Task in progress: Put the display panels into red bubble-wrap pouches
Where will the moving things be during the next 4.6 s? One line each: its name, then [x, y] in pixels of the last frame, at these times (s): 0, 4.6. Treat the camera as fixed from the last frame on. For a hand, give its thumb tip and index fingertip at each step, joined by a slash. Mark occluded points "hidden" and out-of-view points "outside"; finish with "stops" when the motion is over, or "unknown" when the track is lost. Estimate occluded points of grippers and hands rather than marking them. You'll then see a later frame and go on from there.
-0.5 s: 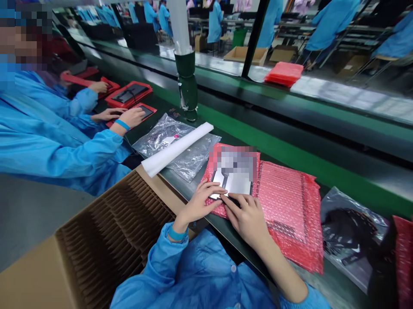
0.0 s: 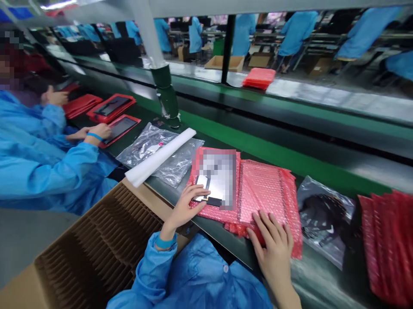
left hand: [205, 203]/[209, 194] [191, 184]/[196, 177]
right hand: [253, 231]/[256, 215] [256, 271]/[251, 257]

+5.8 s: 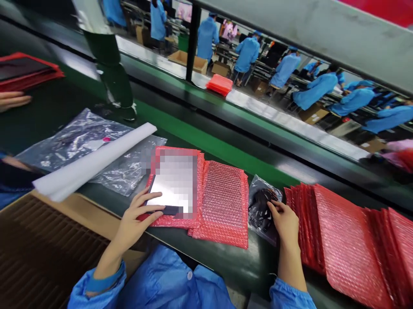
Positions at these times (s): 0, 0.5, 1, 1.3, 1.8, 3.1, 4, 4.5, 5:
black curved flex cable: [266, 199] [234, 188] [184, 170] [164, 174] [158, 176] [165, 176] [164, 175] [164, 177] [166, 181]
left hand: [159, 209]/[162, 206] [164, 202]/[166, 201] [163, 207]/[164, 201] [163, 207]/[161, 202] [161, 206]/[158, 202] [160, 206]/[155, 198] [160, 208]/[159, 190] [158, 208]/[163, 197] [158, 207]/[163, 198]

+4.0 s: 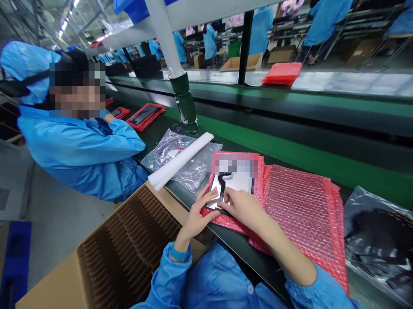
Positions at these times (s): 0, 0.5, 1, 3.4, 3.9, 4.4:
red bubble-wrap pouch: hidden hidden hidden [220, 174] [225, 187] [221, 190]
left hand: [220, 212]/[219, 194] [218, 211]/[222, 202] [218, 211]/[222, 203] [178, 173]/[214, 168] [219, 171]/[207, 153] [211, 176]/[214, 165]
right hand: [219, 202]/[226, 202] [225, 215]/[218, 209] [226, 215]/[218, 207] unknown

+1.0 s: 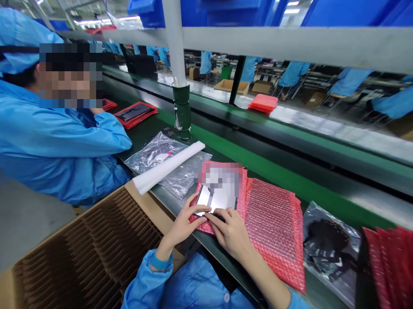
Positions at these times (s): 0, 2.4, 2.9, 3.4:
red bubble-wrap pouch: hidden [218, 182] [213, 195] [209, 197]
left hand: [204, 217]/[209, 209] [183, 177]/[211, 176] [209, 178]/[198, 161] [201, 182]/[204, 173]

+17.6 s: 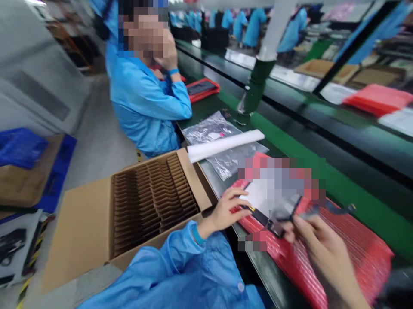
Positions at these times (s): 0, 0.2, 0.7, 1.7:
black curved flex cable: [319, 209] [282, 197] [264, 192] [264, 193]
right hand: [287, 217]/[284, 225] [266, 205]/[267, 211] [252, 203]/[257, 210] [255, 204]/[260, 212]

